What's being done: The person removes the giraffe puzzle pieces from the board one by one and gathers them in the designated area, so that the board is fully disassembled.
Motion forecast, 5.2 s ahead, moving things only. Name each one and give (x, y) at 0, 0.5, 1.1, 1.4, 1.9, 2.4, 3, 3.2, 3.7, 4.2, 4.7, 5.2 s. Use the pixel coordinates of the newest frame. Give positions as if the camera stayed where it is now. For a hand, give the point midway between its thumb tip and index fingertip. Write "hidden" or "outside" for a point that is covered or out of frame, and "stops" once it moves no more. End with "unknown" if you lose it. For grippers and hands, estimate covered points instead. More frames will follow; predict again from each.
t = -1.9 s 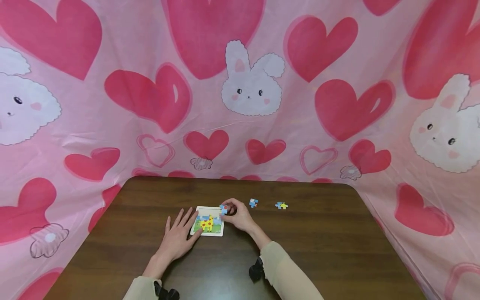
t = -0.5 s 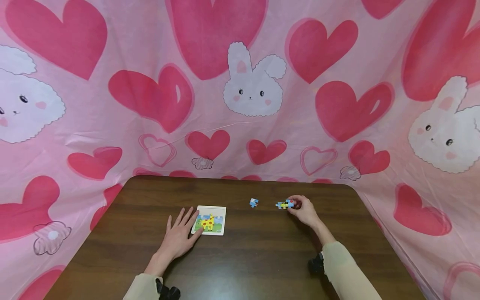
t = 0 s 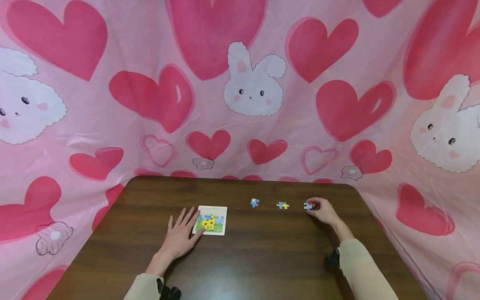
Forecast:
right hand: (308, 209) (310, 209) (295, 203) (265, 209) (224, 220) (205, 223) (203, 224) (202, 224) (203, 223) (202, 221) (202, 222) (203, 225)

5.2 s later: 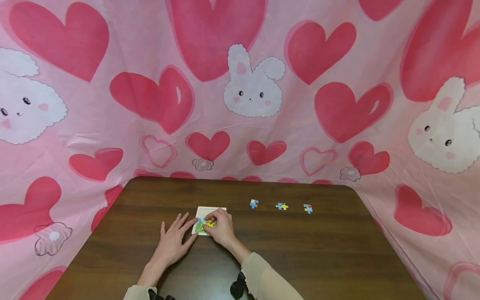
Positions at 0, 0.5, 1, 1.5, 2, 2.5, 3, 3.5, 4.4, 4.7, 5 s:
blue, green and yellow puzzle piece: (203, 221) (203, 221) (205, 220) (209, 217) (222, 213) (244, 216) (252, 220) (253, 222) stops
right hand: (202, 226) (202, 225) (203, 225) (207, 221) (221, 217) (244, 220) (252, 224) (253, 227) (226, 220) (215, 221) (209, 223)

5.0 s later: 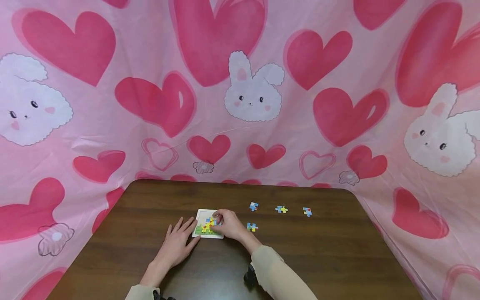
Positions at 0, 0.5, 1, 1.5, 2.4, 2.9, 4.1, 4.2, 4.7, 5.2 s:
yellow and blue giraffe puzzle piece: (210, 223) (210, 223) (210, 221) (211, 221) (211, 217) (221, 216) (267, 222) (270, 223) (279, 226) (280, 227)
right hand: (209, 225) (208, 224) (207, 223) (207, 223) (209, 220) (219, 219) (267, 225) (270, 226) (278, 229) (281, 230)

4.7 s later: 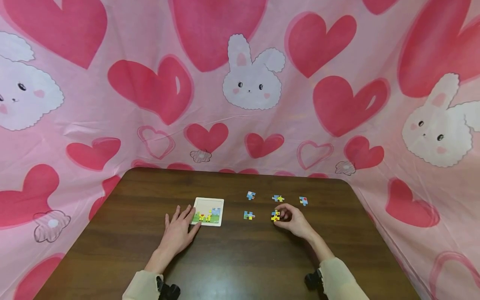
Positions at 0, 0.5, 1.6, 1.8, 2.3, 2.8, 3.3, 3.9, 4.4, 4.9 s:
right hand: (275, 219) (277, 220) (250, 217) (236, 215) (219, 216) (217, 215) (216, 215) stops

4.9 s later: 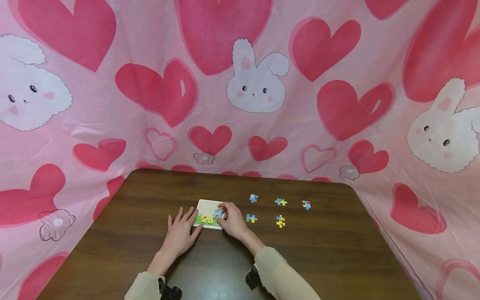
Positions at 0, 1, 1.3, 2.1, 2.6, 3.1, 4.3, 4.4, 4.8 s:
light blue puzzle piece: (218, 214) (226, 209) (239, 208) (270, 213) (296, 217) (307, 224) stops
right hand: (216, 215) (227, 213) (240, 212) (272, 217) (298, 221) (311, 228) (305, 227) (299, 225) (268, 219)

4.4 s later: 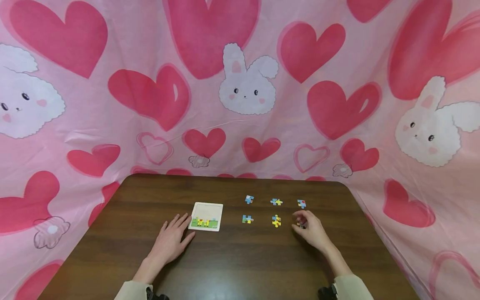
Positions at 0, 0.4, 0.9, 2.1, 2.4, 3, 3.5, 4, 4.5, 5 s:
right hand: (294, 224) (263, 219) (221, 222) (195, 223) stops

